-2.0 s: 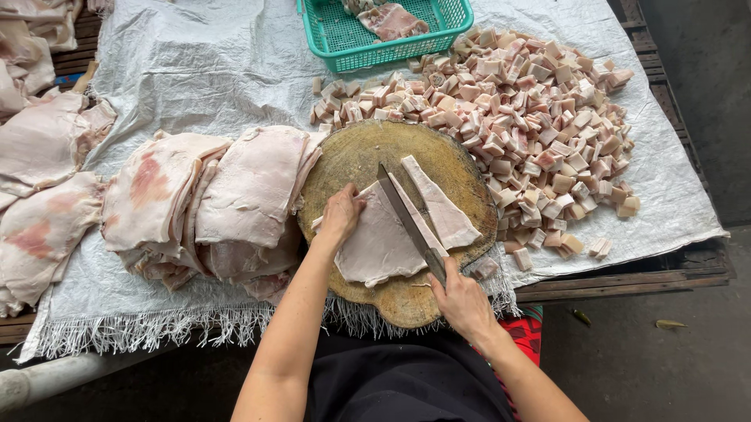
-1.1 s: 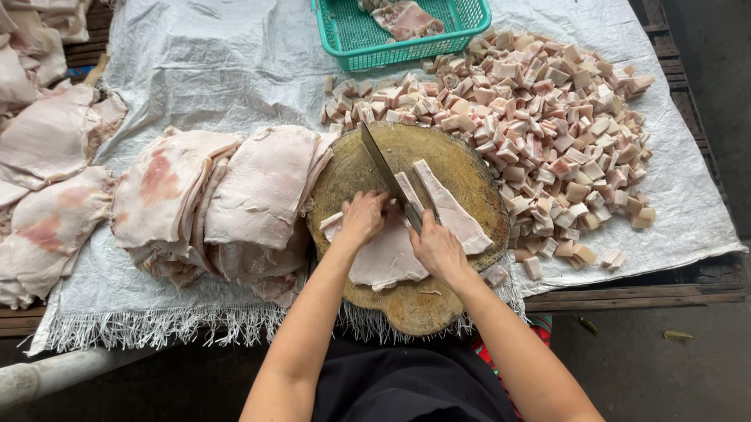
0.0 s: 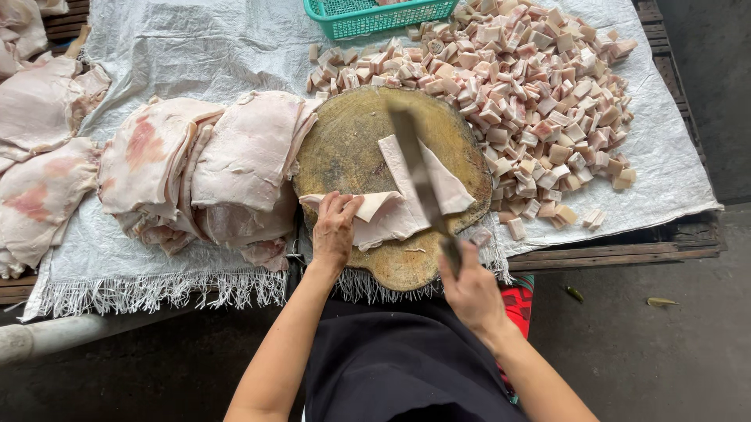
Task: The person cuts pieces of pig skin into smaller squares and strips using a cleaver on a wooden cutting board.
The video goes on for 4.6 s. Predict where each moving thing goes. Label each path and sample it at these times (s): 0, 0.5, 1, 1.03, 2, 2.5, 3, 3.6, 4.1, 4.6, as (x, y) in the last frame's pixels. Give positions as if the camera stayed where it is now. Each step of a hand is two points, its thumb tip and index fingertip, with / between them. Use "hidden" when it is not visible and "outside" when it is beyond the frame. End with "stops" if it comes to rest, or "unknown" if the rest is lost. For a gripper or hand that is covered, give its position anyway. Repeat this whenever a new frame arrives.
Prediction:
steel cleaver: (420, 178) (424, 192) (414, 170) (407, 170) (389, 163) (412, 159) (412, 175) (406, 190) (416, 184) (378, 185)
flat pig skin slab, trimmed down to a short piece: (370, 218) (372, 206) (378, 190) (377, 191) (367, 197) (365, 208) (363, 213) (365, 227) (377, 197) (364, 195)
left hand: (349, 212)/(359, 196) (350, 188)/(358, 178) (362, 173)/(353, 160) (362, 173)/(353, 161) (367, 175)/(367, 157) (355, 206)/(363, 194) (354, 219)/(366, 206) (343, 231)/(355, 215) (364, 168)/(362, 142) (340, 177)/(335, 160)
right hand: (441, 260)/(457, 245) (446, 250)/(457, 240) (435, 239)/(445, 229) (430, 239)/(441, 229) (412, 216)/(427, 208) (435, 230)/(447, 220) (439, 256)/(450, 241) (427, 247)/(442, 240) (438, 241)/(449, 230) (403, 233)/(416, 220)

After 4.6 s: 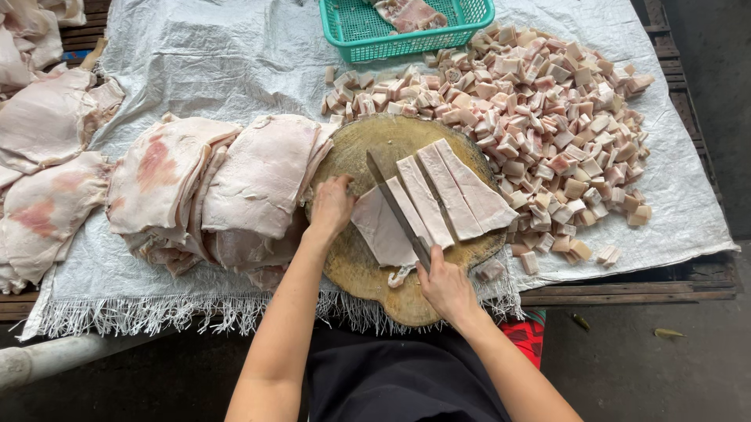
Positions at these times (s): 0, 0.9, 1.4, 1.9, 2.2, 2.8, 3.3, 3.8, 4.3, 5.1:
steel cleaver: (397, 211) (435, 185) (419, 224) (427, 224) (412, 170) (397, 206) (378, 173) (412, 204) (413, 222) (449, 214)
flat pig skin slab, trimmed down to a short piece: (385, 225) (397, 247) (400, 275) (402, 229) (393, 225) (390, 230) (387, 233) (390, 249) (363, 239) (327, 214)
pig skin strip with ragged tail: hidden hidden hidden hidden hidden hidden hidden (397, 221) (397, 221) (366, 221)
left hand: (356, 198)/(352, 181) (370, 241)/(380, 222) (367, 262)/(383, 245) (380, 202)/(379, 176) (337, 195)/(329, 172) (377, 212)/(369, 202) (361, 216)/(368, 201) (368, 243)/(376, 228) (348, 218)/(351, 201) (385, 222)/(377, 214)
right hand: (419, 261)/(432, 248) (461, 276)/(472, 257) (443, 285)/(458, 275) (452, 283)/(463, 269) (443, 266)/(453, 249) (423, 265)/(437, 254) (401, 223)/(412, 219) (438, 289)/(451, 272) (445, 291)/(451, 279) (470, 280)/(483, 274)

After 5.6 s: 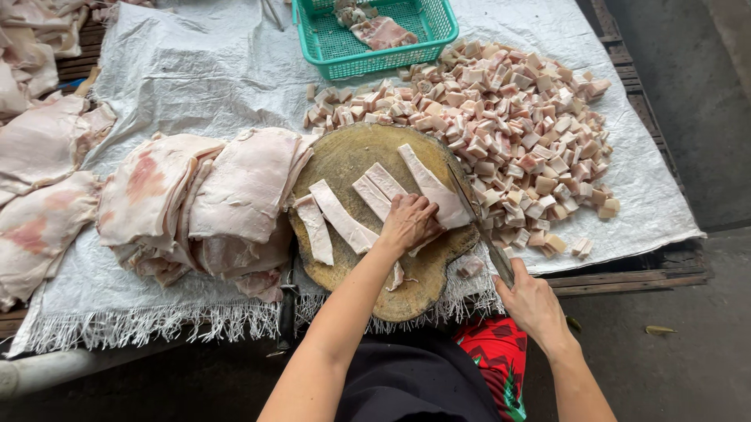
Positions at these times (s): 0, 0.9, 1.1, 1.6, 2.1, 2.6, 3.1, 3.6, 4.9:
steel cleaver: (472, 213) (479, 227) (484, 225) (482, 227) (494, 228) (487, 218) (442, 206) (474, 152) (455, 152)
tapered wedge strip of pig skin: (437, 192) (388, 219) (401, 226) (401, 230) (445, 208) (415, 215) (405, 216) (404, 219) (403, 225)
long narrow pig skin strip: (399, 194) (361, 205) (363, 206) (358, 212) stops
long narrow pig skin strip: (393, 191) (342, 221) stops
long narrow pig skin strip: (378, 203) (334, 229) (334, 232) (334, 232) hidden hidden hidden hidden hidden
pig skin strip with ragged tail: (344, 219) (321, 217) stops
left hand: (440, 225)/(432, 209) (398, 234)/(362, 218) (407, 241)/(377, 222) (405, 255)/(374, 244) (432, 209)/(428, 191) (378, 220)/(378, 204) (374, 223)/(375, 214) (373, 226)/(374, 215) (383, 226)/(382, 213)
right hand: (495, 278)/(511, 268) (481, 287)/(495, 288) (481, 290)/(494, 286) (479, 291)/(492, 287) (486, 289)/(491, 284) (492, 279)/(502, 274) (452, 258)/(467, 253) (479, 237)/(490, 230) (466, 237)/(476, 231)

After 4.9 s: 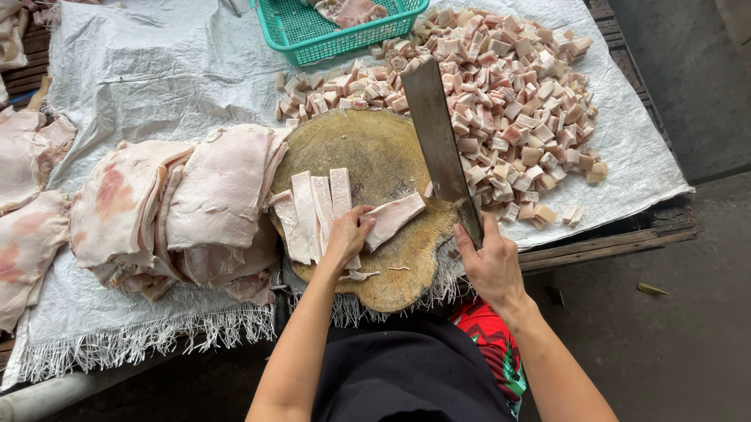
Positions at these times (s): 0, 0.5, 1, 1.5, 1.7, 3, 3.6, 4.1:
steel cleaver: (438, 141) (423, 188) (414, 195) (435, 140) (415, 161) (416, 165) (420, 179) (435, 199)
tapered wedge strip of pig skin: (392, 219) (387, 222) (398, 220) (401, 216) (402, 216) (397, 216) (377, 239) (399, 220)
left hand: (372, 221)/(370, 208) (376, 222)/(374, 211) (386, 217)/(379, 208) (387, 213)/(381, 208) (387, 214)/(380, 209) (406, 226)/(395, 207) (364, 224)/(356, 206) (384, 231)/(380, 219)
right hand: (455, 230)/(467, 222) (446, 243)/(457, 243) (433, 249)/(449, 242) (452, 235)/(464, 229) (437, 250)/(451, 242) (439, 254)/(451, 242) (446, 252)/(456, 243) (455, 259)/(467, 247)

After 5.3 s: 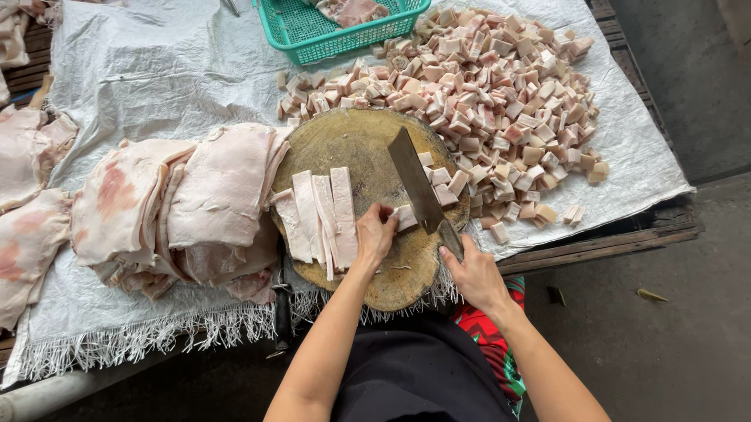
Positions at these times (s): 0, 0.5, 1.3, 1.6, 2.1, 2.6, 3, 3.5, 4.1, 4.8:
steel cleaver: (420, 188) (401, 199) (452, 192) (488, 146) (452, 183) (454, 181) (425, 174) (448, 120) (440, 145) (431, 131)
long narrow pig skin strip: (344, 216) (344, 216) (353, 210) (363, 215) (394, 214) stops
left hand: (394, 215)/(389, 211) (394, 215)/(391, 213) (362, 213)/(343, 211) (374, 227)/(352, 225) (400, 212)/(404, 194) (358, 222)/(357, 218) (357, 220)/(351, 215) (368, 218)/(364, 214) (372, 217)/(367, 213) (380, 213)/(374, 210)
right hand: (443, 249)/(454, 244) (427, 261)/(442, 253) (485, 240)/(500, 240) (494, 206)/(509, 207) (466, 244)/(478, 238) (468, 236)/(479, 225) (445, 233)/(459, 224) (466, 217)/(476, 209) (460, 224)/(469, 222) (452, 227)/(463, 215)

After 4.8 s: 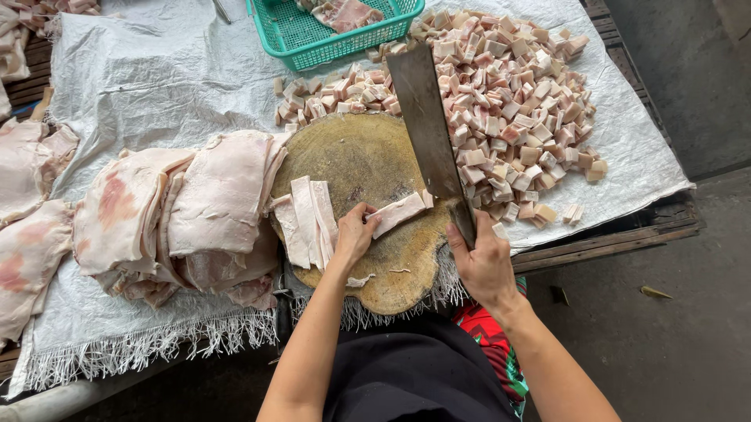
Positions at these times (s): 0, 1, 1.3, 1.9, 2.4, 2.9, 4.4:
steel cleaver: (428, 135) (405, 198) (411, 178) (411, 200) (390, 203) (435, 179) (432, 193)
long narrow pig skin strip: (324, 220) (324, 220) (324, 220) (324, 220) (324, 220) (324, 220) (376, 226)
left hand: (379, 215)/(373, 213) (382, 216)/(376, 213) (385, 217)/(386, 212) (383, 214)/(380, 211) (382, 216)/(377, 207) (406, 235)/(385, 209) (368, 213)/(375, 210)
right hand: (450, 229)/(461, 218) (431, 255)/(446, 251) (437, 245)/(448, 237) (437, 259)/(448, 254) (416, 260)/(432, 252) (451, 241)/(453, 243) (454, 253)/(469, 246)

